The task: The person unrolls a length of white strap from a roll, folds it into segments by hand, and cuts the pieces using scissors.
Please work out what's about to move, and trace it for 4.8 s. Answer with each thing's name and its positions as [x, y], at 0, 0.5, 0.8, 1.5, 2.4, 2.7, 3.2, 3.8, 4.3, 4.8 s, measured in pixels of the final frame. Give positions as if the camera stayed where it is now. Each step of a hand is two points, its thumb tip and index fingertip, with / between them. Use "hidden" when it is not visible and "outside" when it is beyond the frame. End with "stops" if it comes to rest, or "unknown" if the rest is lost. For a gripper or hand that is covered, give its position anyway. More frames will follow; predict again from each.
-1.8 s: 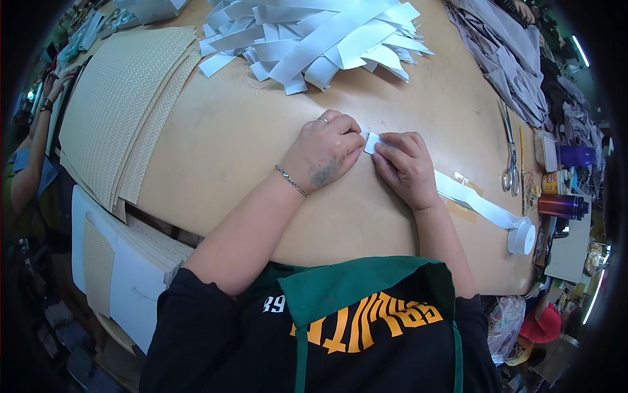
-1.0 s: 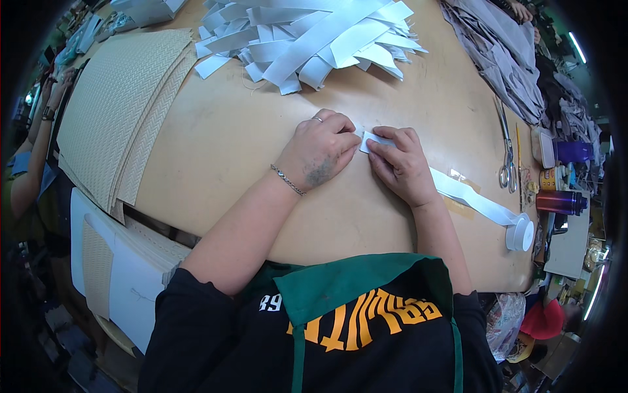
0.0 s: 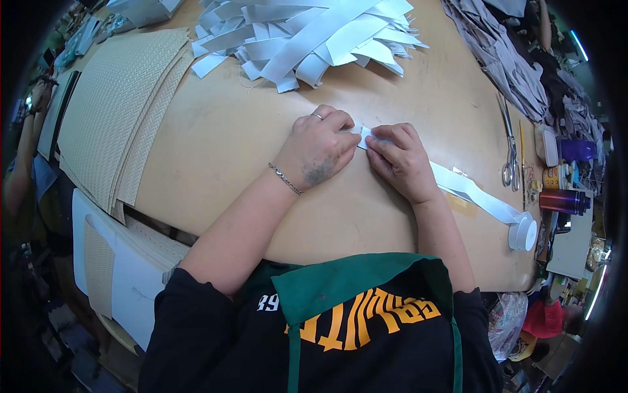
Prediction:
white strap piece: [365, 138] [363, 138] [363, 138] [363, 137] [370, 138] [411, 151] [409, 154] [403, 152] [384, 144] [403, 155]
left hand: [347, 148]/[354, 141] [341, 139]/[344, 132] [342, 148]/[349, 143] [345, 146]/[354, 141] [342, 144]/[350, 137] [342, 136]/[349, 133] [336, 133]/[349, 133] [332, 136]/[350, 135] [330, 139]/[353, 136] [327, 140]/[351, 135]
right hand: [373, 152]/[370, 142] [372, 152]/[369, 143] [372, 152]/[369, 142] [373, 152]/[370, 141] [370, 155]/[373, 119] [460, 188]/[463, 161] [471, 193]/[469, 169] [444, 177]/[446, 161] [401, 164]/[394, 150] [442, 189]/[439, 176]

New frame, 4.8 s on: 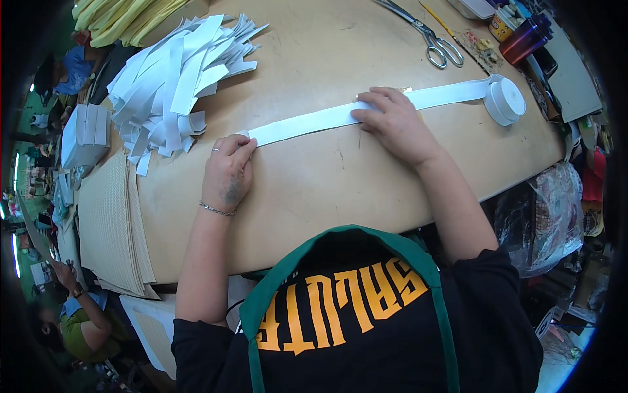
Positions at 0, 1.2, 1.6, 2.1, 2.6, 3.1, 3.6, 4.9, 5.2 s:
metal scissors: [428, 34] [428, 34] [428, 31] [424, 34] [452, 160] [412, 197] [402, 179] [400, 177] [412, 171]
white strap piece: [306, 124] [337, 122] [341, 119] hidden hidden hidden hidden hidden [342, 117]
left hand: [242, 158]/[254, 141] [343, 118]/[332, 87] [345, 115]/[335, 84] unknown
right hand: [369, 123]/[358, 114] [387, 107]/[383, 91] [442, 58]/[443, 42] [440, 58]/[444, 57] [452, 204]/[446, 210] [422, 224]/[419, 250] [409, 190]/[408, 228] [393, 214]/[403, 239] [432, 205]/[417, 234]

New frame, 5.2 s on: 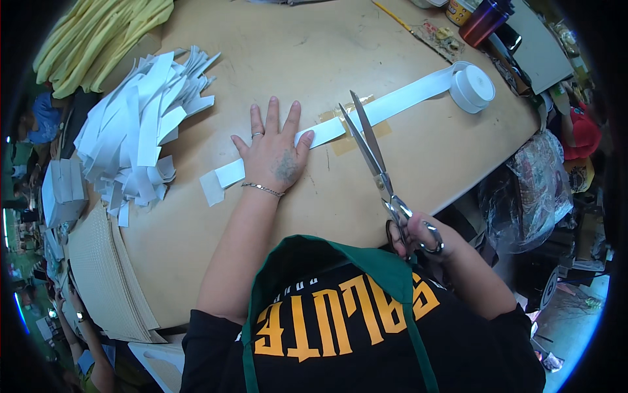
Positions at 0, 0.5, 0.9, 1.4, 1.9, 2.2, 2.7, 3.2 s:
metal scissors: [385, 185] [399, 29] [374, 41] stops
roll of white strap: [472, 87] [472, 87] [472, 87] [472, 87] [470, 88] [473, 89] [452, 95] [462, 81]
white strap piece: [307, 138] [303, 138] [300, 139] [294, 155] [128, 130] hidden hidden hidden
right hand: [410, 215]/[401, 243] [398, 58]/[420, 70] [329, 113]/[320, 84] [327, 151]/[325, 132] [365, 133]/[351, 109] [360, 127]/[358, 118] [436, 86]/[457, 51] [432, 98]/[449, 57]

